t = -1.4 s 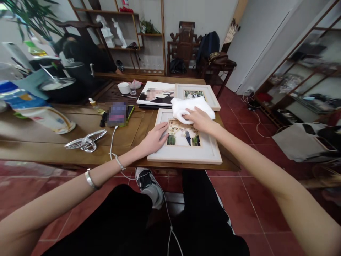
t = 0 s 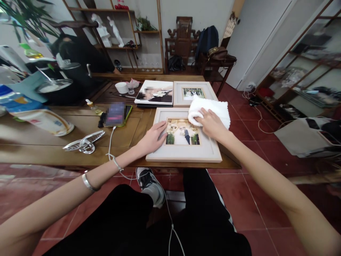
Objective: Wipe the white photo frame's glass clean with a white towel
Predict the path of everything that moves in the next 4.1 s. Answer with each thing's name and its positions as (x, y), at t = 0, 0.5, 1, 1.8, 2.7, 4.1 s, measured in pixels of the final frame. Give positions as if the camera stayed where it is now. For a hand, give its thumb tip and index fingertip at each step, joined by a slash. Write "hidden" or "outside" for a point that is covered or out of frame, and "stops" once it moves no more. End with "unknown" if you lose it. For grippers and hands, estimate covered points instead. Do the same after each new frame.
white towel: (209, 113) (220, 149) (206, 114) (206, 139) hidden (191, 118)
right hand: (205, 123)/(195, 119) (223, 166)/(200, 162) (201, 125)/(191, 116) (206, 156)/(187, 147) unknown

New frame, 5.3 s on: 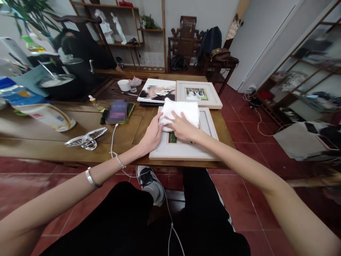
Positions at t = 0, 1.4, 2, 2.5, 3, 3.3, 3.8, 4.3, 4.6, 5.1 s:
white towel: (180, 116) (215, 136) (210, 116) (217, 144) (209, 113) (217, 138) (210, 118) (214, 141) (203, 142) (200, 117)
left hand: (162, 123)/(163, 114) (168, 128)/(173, 124) (170, 130)/(171, 121) stops
right hand: (177, 129)/(163, 126) (225, 155)/(204, 153) (204, 127)/(194, 120) (220, 161)/(199, 151) (204, 125)/(194, 116) (213, 153)/(197, 145) (204, 130)/(195, 118) (210, 157)/(192, 150) (201, 160)/(183, 149) (196, 132)/(182, 126)

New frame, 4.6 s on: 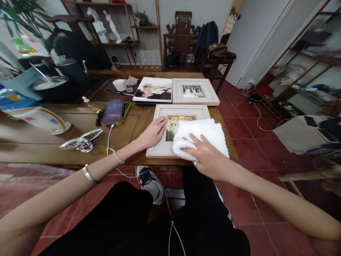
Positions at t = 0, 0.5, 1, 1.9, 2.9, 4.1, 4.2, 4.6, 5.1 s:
white towel: (200, 139) (197, 114) (199, 138) (197, 147) (202, 138) (196, 107) (204, 107) (203, 109) (214, 135)
right hand: (199, 158)/(180, 148) (193, 130)/(179, 124) (198, 152)/(179, 144) (201, 164)/(178, 159) (198, 157)/(184, 150) (200, 115)/(186, 116) (207, 114)/(193, 115) (209, 117)/(196, 113) (212, 150)/(197, 144)

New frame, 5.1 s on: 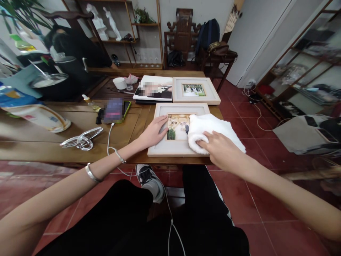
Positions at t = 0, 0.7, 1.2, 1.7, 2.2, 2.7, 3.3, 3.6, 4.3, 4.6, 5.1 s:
white towel: (215, 134) (203, 107) (213, 139) (196, 138) (209, 117) (207, 121) (203, 112) (198, 114) (195, 112) (191, 116) (191, 135)
right hand: (213, 149)/(197, 143) (198, 119)/(188, 113) (209, 156)/(192, 150) (193, 155)/(179, 149) (209, 130)/(195, 124) (200, 137)/(191, 130) (197, 123)/(187, 115) (194, 127)/(182, 122) (192, 126)/(178, 117) (189, 129)/(175, 125) (195, 152)/(175, 148)

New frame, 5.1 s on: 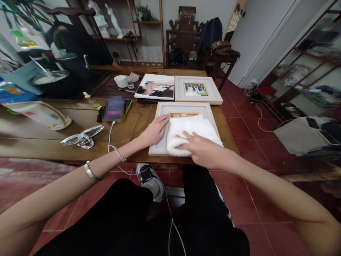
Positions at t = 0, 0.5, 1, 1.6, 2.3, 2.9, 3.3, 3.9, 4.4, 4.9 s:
white towel: (193, 135) (189, 111) (198, 128) (182, 114) (212, 134) (175, 99) (190, 104) (217, 120) (216, 123) (207, 104)
left hand: (166, 125)/(171, 118) (166, 125)/(172, 117) (166, 125)/(171, 118) (162, 118)/(164, 111) (162, 123)/(166, 115) (169, 127)/(170, 119) stops
right hand: (196, 152)/(176, 148) (187, 125)/(173, 121) (204, 142)/(183, 141) (177, 130)/(165, 124) (211, 152)/(193, 148) (181, 111)/(167, 105) (192, 113)/(179, 112) (219, 131)/(200, 130) (221, 137)/(200, 133) (202, 115)/(192, 110)

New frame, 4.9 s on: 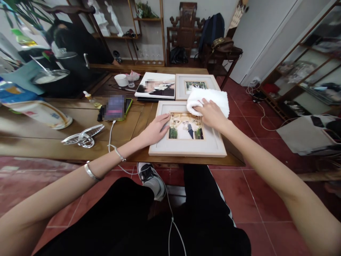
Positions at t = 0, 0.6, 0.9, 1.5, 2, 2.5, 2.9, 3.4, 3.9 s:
white towel: (208, 102) (211, 130) (204, 103) (213, 140) (206, 104) (214, 137) (210, 121) (205, 118) (209, 132)
right hand: (203, 114)/(193, 109) (210, 145)/(193, 135) (199, 117)/(189, 107) (218, 158)/(192, 153) (200, 117)/(190, 107) (219, 156)/(194, 151) (209, 136)/(191, 127) (202, 133)/(187, 128) (209, 150)/(189, 142)

